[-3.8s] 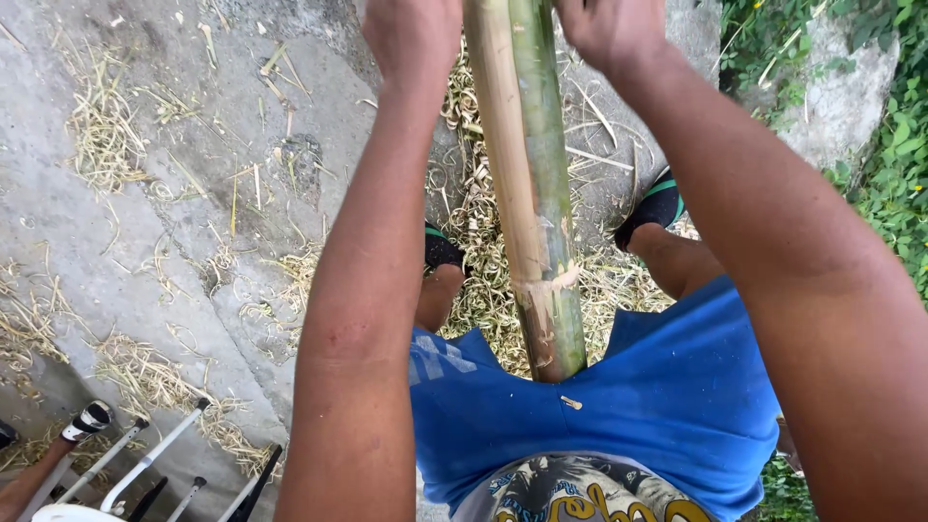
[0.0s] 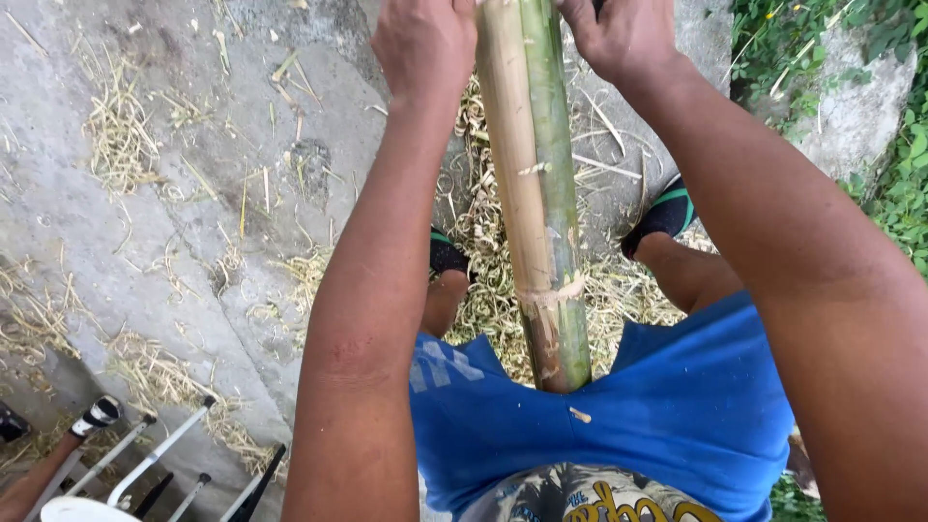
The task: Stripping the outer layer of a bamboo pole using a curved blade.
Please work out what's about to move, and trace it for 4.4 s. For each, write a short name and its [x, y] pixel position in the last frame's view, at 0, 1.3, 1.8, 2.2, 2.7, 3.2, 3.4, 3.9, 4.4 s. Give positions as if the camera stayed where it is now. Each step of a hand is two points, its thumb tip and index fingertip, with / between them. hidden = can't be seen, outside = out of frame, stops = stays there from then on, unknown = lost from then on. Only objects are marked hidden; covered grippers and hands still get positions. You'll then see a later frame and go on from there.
curved metal blade with dark handle: hidden [551, 205] [547, 181] [543, 159] [539, 133] [540, 307] [546, 225] hidden hidden
left hand: outside [516, 209]/[490, 181] outside outside [497, 138]/[478, 143] [503, 310]/[489, 311] [509, 234]/[492, 236] unknown

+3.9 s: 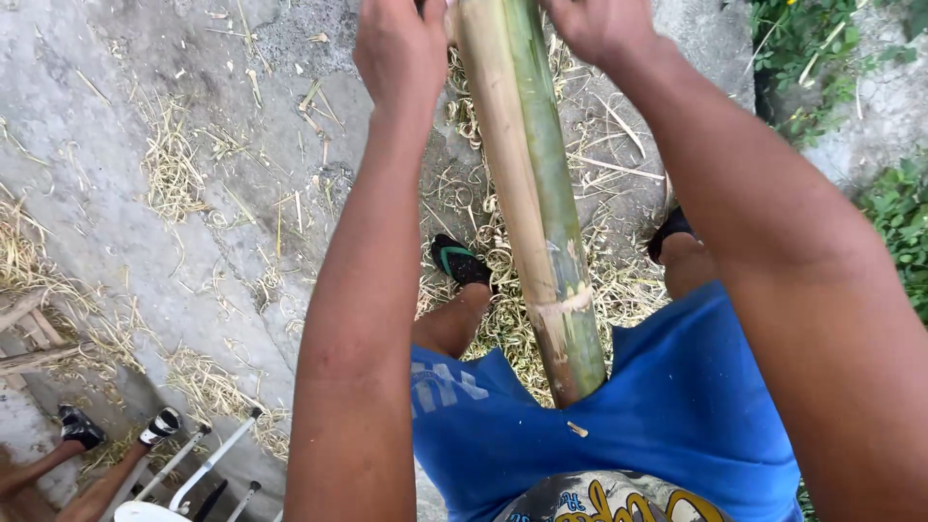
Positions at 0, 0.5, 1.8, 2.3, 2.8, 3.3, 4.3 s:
curved metal blade with dark handle: hidden hidden [553, 315] [516, 96] outside [515, 50] [551, 265]

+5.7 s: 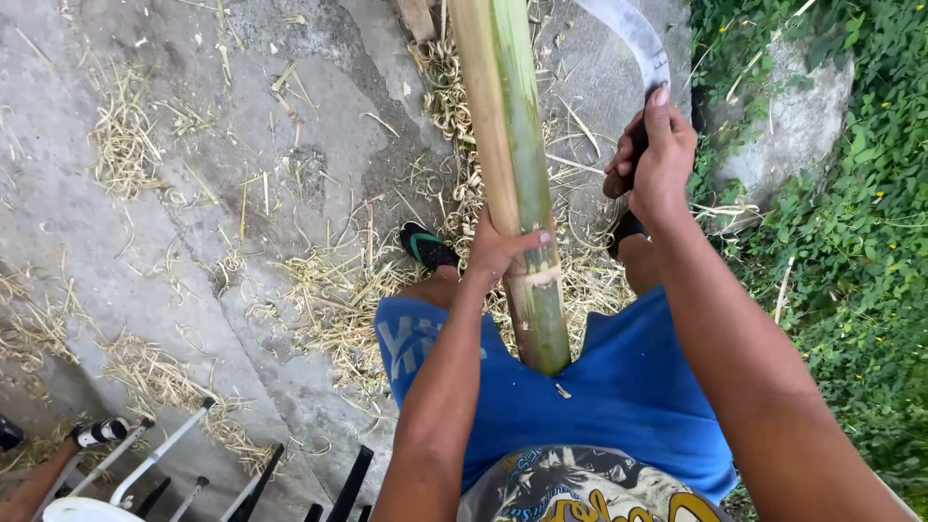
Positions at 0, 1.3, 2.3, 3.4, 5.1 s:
curved metal blade with dark handle: [647, 52] hidden [561, 287] hidden hidden
green bamboo pole: [518, 183] [532, 164] stops
right hand: [668, 86]/[637, 126] outside [586, 289]/[614, 287] unknown

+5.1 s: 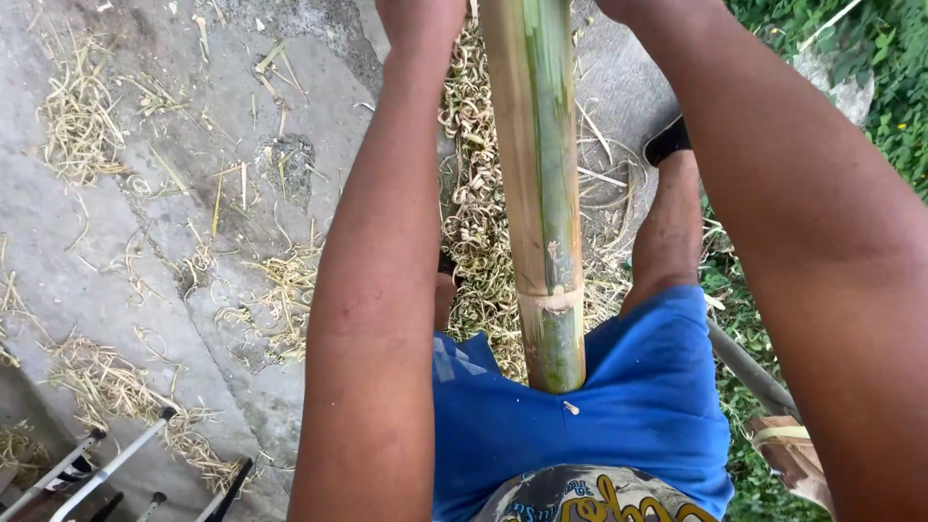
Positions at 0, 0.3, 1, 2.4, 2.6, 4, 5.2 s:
curved metal blade with dark handle: hidden hidden [536, 289] hidden [494, 90] [489, 127] outside

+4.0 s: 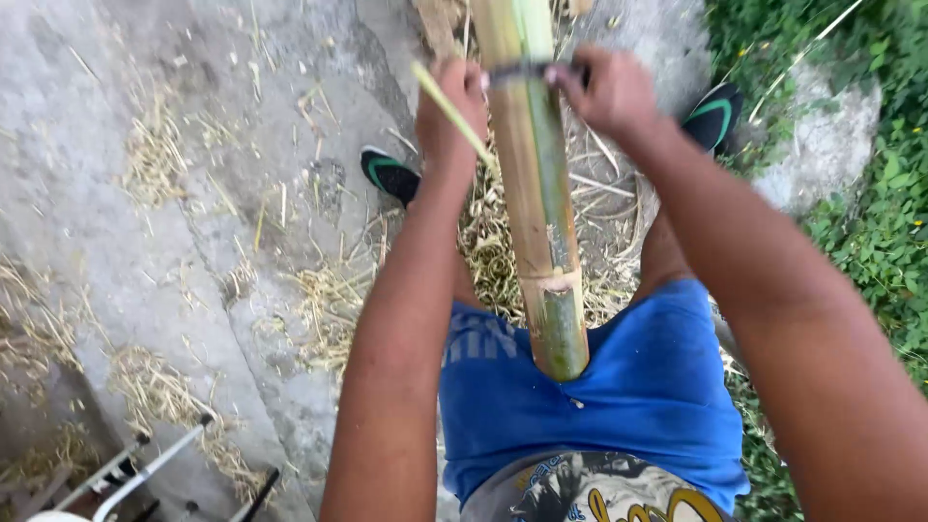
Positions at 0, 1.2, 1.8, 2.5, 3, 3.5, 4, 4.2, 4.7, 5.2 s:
curved metal blade with dark handle: [518, 70] outside [539, 200] [519, 100] outside outside outside outside outside [524, 9]
left hand: [475, 79]/[473, 81] outside [493, 214]/[488, 219] [479, 108]/[472, 114] outside outside outside outside outside [480, 13]/[466, 11]

